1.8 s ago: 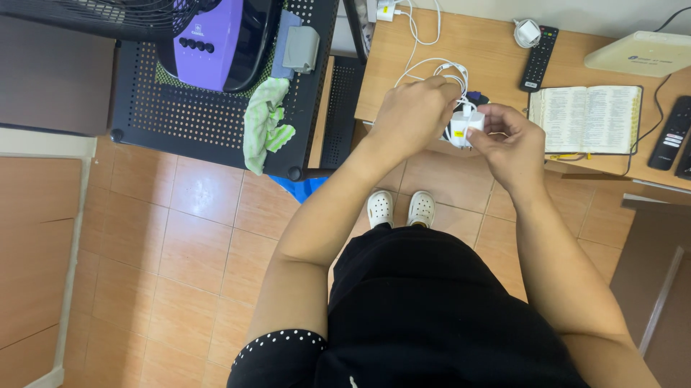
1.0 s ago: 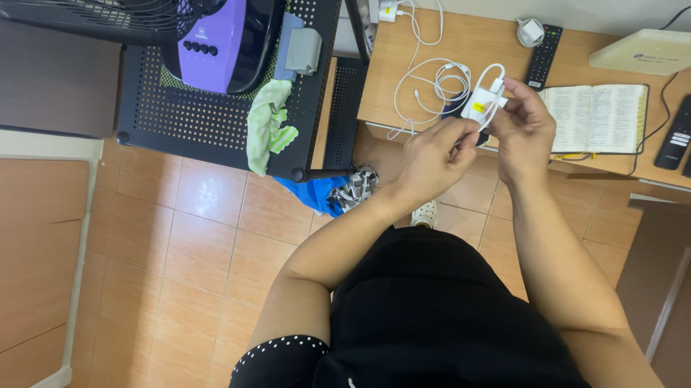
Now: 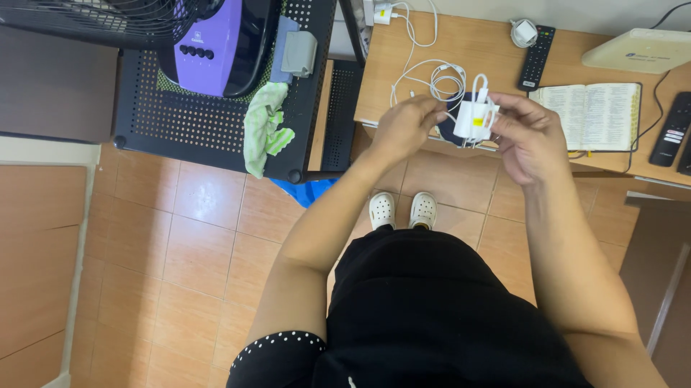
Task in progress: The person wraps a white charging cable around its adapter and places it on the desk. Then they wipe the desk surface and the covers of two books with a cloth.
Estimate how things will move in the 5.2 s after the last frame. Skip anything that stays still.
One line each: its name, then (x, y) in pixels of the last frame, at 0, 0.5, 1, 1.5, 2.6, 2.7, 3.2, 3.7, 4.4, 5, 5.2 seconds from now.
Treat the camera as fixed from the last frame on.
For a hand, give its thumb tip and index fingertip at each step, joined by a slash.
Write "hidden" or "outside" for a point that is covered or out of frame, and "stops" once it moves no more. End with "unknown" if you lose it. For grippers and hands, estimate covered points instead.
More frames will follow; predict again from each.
white power adapter with cable and yellow sticker: (475, 119) (464, 122) (472, 109) (468, 113) (487, 100) (487, 96) (475, 106) (446, 146) (448, 135) (466, 115) (468, 115)
left hand: (445, 113)/(443, 108) (443, 102)/(441, 101) (451, 108)/(460, 97) (443, 106)/(453, 62) (464, 121)/(469, 105) (463, 126)/(468, 112) (451, 131)/(451, 124) (434, 111)/(443, 100) (439, 104)/(432, 107) (441, 115)/(449, 110) (440, 114)/(456, 105)
right hand: (496, 116)/(495, 97) (469, 133)/(473, 103) (472, 121)/(483, 90) (464, 124)/(473, 91) (498, 101)/(500, 85) (501, 101)/(502, 85) (496, 108)/(486, 95) (460, 145)/(455, 119) (451, 141)/(455, 120) (466, 124)/(478, 94) (470, 125)/(476, 93)

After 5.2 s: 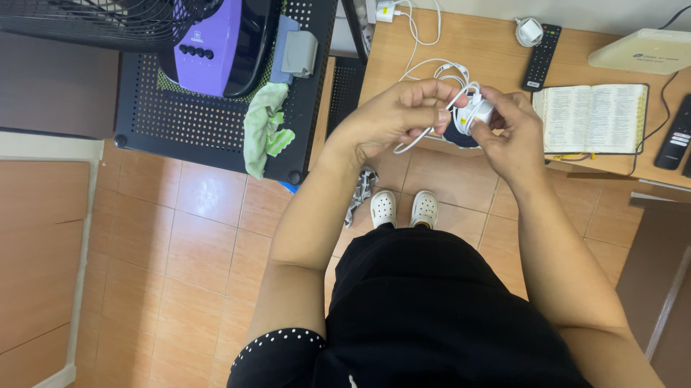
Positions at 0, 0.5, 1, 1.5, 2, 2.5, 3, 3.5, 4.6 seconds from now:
white power adapter with cable and yellow sticker: (474, 114) (471, 116) (472, 117) (469, 118) (481, 105) (488, 102) (471, 119) (478, 112) (462, 128)
left hand: (447, 114)/(463, 105) (416, 48)/(427, 44) (417, 39)/(415, 31) (420, 53)/(424, 49) (447, 109)/(453, 112) (489, 128)/(484, 76) (466, 104)/(467, 71) (445, 138)/(431, 80) (440, 141)/(452, 132)
right hand: (475, 124)/(483, 91) (471, 128)/(474, 101) (473, 126)/(478, 98) (472, 126)/(476, 98) (480, 116)/(491, 85) (483, 112)/(495, 84) (477, 118)/(482, 92) (486, 111)/(486, 88) (478, 125)/(477, 104)

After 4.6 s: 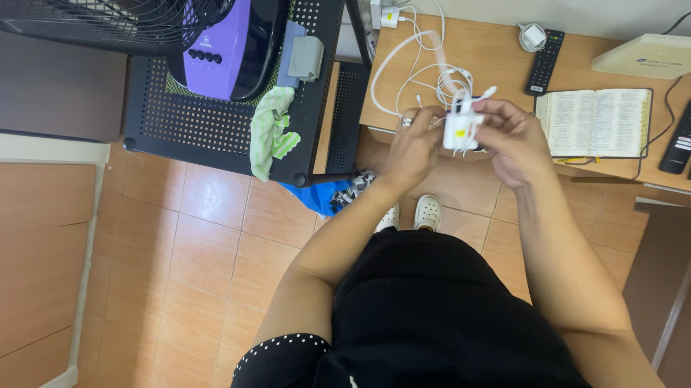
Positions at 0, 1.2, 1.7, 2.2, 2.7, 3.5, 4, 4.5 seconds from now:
white power adapter with cable and yellow sticker: (461, 129) (481, 113) (459, 124) (501, 89) (516, 76) (455, 130) (483, 97) (474, 95)
left hand: (440, 143)/(451, 133) (393, 59)/(416, 86) (441, 76)/(438, 62) (443, 143)/(452, 114) (446, 164)/(449, 164) (445, 68)/(438, 65) (448, 116)/(455, 101) (441, 64)/(455, 59)
right hand: (477, 126)/(476, 106) (485, 116)/(494, 94) (471, 128)/(478, 98) (509, 91)/(518, 78) (530, 80)/(534, 66) (464, 131)/(463, 107) (489, 96)/(500, 76) (477, 104)/(491, 75)

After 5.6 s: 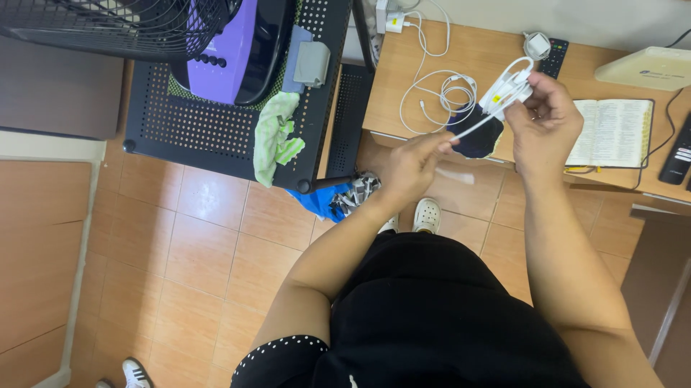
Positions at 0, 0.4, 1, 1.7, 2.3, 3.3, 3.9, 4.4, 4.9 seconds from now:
white power adapter with cable and yellow sticker: (505, 94) (496, 98) (491, 104) (456, 140) (476, 121) (481, 121) (483, 113) (496, 104) (504, 100)
left hand: (441, 150)/(457, 136) (441, 133)/(447, 124) (445, 122)/(451, 112) (449, 76)/(444, 48) (426, 76)/(421, 59) (448, 93)/(459, 82) (465, 106)/(483, 76) (478, 158)/(508, 153) (475, 140)/(471, 122)
right hand: (509, 100)/(525, 77) (511, 97)/(518, 82) (507, 106)/(497, 95) (469, 140)/(466, 120) (487, 123)/(493, 97) (490, 122)/(497, 96) (484, 119)/(495, 93) (498, 108)/(513, 87) (518, 105)/(526, 91)

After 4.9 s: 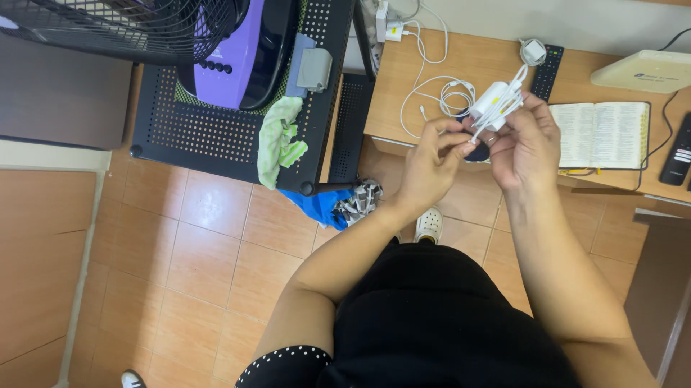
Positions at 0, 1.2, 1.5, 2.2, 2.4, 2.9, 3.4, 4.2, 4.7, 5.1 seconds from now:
white power adapter with cable and yellow sticker: (497, 105) (471, 131) (468, 133) (465, 138) (464, 139) (462, 139) (453, 138) (447, 146) stops
left hand: (470, 144)/(465, 126) (443, 145)/(440, 134) (442, 139)/(441, 131) (452, 149)/(447, 144) (452, 152)/(449, 146) (451, 156)/(447, 148) (445, 156)/(438, 144) (432, 144)/(431, 130) (433, 146)/(435, 133) (425, 148)/(427, 136)
right hand: (511, 109)/(518, 95) (481, 136)/(493, 128) (478, 138)/(490, 129) (482, 136)/(465, 136) (481, 136)/(463, 137) (479, 136)/(465, 141) (463, 137)/(441, 133) (440, 156)/(445, 126) (436, 155)/(444, 128) (432, 160)/(448, 127)

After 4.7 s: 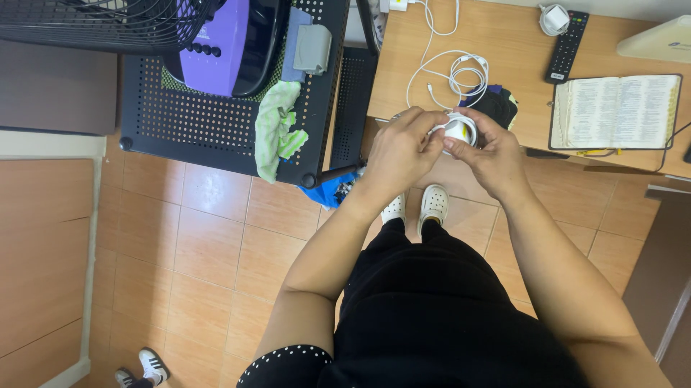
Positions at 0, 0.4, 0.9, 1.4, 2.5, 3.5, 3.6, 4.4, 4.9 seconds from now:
white power adapter with cable and yellow sticker: (459, 130) (456, 132) (447, 135) (448, 142) (441, 141) (505, 66) (506, 60) (534, 18) (534, 18)
dark navy cloth: (494, 107) (494, 107) (494, 107) (494, 107) (494, 107) (494, 107) (494, 107) (400, 94) (432, 100)
loosely coiled thin white cable: (460, 77) (460, 77) (460, 77) (460, 77) (460, 77) (460, 77) (459, 75) (372, 48) (427, 59)
left hand: (442, 135)/(445, 121) (433, 136)/(435, 123) (429, 135)/(428, 132) (431, 133)/(427, 129) (423, 150)/(423, 143) (481, 106)/(488, 74) (458, 103)/(478, 72) (363, 35)/(366, 31) (442, 54)/(453, 33)
right hand: (445, 142)/(453, 112) (440, 147)/(458, 111) (437, 152)/(448, 113) (443, 148)/(439, 127) (433, 165)/(424, 128) (494, 101)/(522, 69) (499, 96)/(523, 64) (379, 120)/(375, 102) (414, 121)/(418, 99)

